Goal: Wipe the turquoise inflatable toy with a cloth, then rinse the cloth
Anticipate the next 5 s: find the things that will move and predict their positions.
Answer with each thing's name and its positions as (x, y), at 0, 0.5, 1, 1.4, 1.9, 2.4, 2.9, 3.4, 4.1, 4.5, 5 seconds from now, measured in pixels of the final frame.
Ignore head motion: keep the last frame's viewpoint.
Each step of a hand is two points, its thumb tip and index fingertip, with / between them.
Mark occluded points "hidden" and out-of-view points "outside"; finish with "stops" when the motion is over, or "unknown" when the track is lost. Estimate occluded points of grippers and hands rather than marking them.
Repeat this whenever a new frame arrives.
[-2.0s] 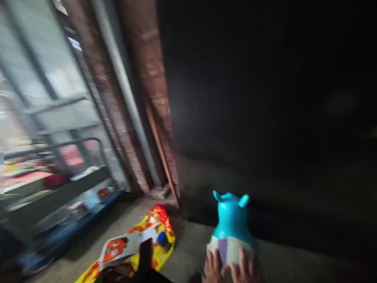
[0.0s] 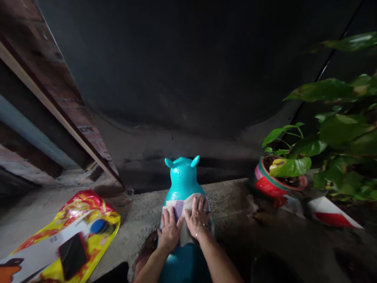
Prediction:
white cloth with purple stripes: (185, 216) (185, 237) (187, 245) (187, 242) (185, 229) (184, 223) (182, 205) (188, 231) (184, 204) (187, 226) (183, 211)
left hand: (178, 219)/(171, 210) (175, 251)/(168, 234) (177, 234)/(185, 214) (171, 221)/(173, 219) (159, 257)/(166, 253) (174, 236)/(167, 224) (176, 208)/(169, 200) (178, 249)/(171, 233) (183, 208)/(175, 198) (180, 239)/(175, 223) (173, 214)/(167, 206)
right hand: (188, 212)/(196, 198) (193, 243)/(199, 225) unknown

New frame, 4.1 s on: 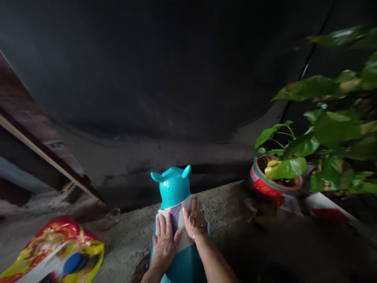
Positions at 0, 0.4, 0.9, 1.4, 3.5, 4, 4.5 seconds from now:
white cloth with purple stripes: (178, 221) (183, 248) (178, 230) (177, 232) (177, 219) (192, 236) (226, 276)
left hand: (177, 226)/(169, 214) (176, 267)/(169, 246) (166, 234)/(160, 224) (163, 244)/(160, 232) (171, 226)/(163, 218) unknown

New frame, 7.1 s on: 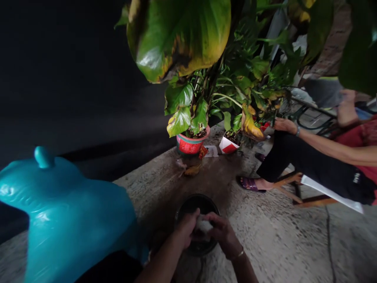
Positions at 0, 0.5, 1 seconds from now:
left hand: (201, 205)/(205, 217) (197, 211)/(192, 209) (215, 229)/(208, 215)
right hand: (207, 232)/(204, 222) (204, 206)/(200, 214) (207, 206)/(201, 200)

